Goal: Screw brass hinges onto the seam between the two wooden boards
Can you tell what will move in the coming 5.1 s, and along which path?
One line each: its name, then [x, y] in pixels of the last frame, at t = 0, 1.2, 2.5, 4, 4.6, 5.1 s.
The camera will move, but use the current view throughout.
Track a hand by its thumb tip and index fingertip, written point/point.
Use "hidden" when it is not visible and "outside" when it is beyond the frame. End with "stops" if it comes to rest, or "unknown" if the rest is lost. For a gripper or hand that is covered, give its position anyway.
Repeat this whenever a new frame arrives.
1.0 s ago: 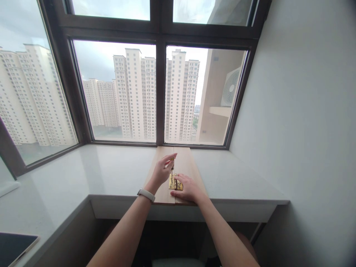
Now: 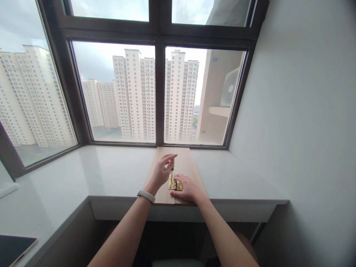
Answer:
small yellow and black screwdriver: [172, 167] [173, 167] [171, 166] [173, 167] [171, 166] [164, 162]
left hand: [174, 161]/[178, 156] [174, 162]/[178, 157] [175, 162]/[177, 155] [175, 164]/[179, 157] [173, 163]/[175, 155] [166, 158]/[165, 151]
right hand: [172, 195]/[174, 178] [172, 194]/[174, 177] [172, 194]/[174, 177] [172, 195]/[174, 178] [172, 191]/[174, 177] [171, 182]/[170, 181]

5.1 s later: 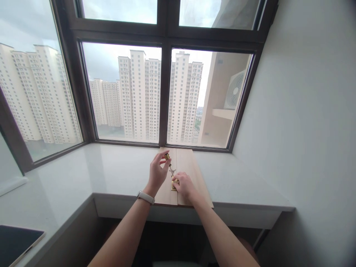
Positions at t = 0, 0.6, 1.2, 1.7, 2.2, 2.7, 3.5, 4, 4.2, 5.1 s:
small yellow and black screwdriver: [169, 162] [163, 164] [169, 166] [168, 165] [171, 166] [178, 169] [182, 169] stops
left hand: [170, 159]/[170, 151] [164, 160]/[163, 153] [169, 162]/[168, 155] [169, 162]/[168, 155] [173, 164]/[172, 158] [180, 166]/[180, 160] [184, 167]/[187, 160] [185, 167]/[187, 159] [184, 166]/[187, 158] [184, 166]/[189, 161]
right hand: [174, 183]/[173, 182] [176, 172]/[175, 173] [187, 175]/[184, 176] [185, 176]/[180, 176] [187, 174]/[183, 172] [188, 177]/[185, 178] stops

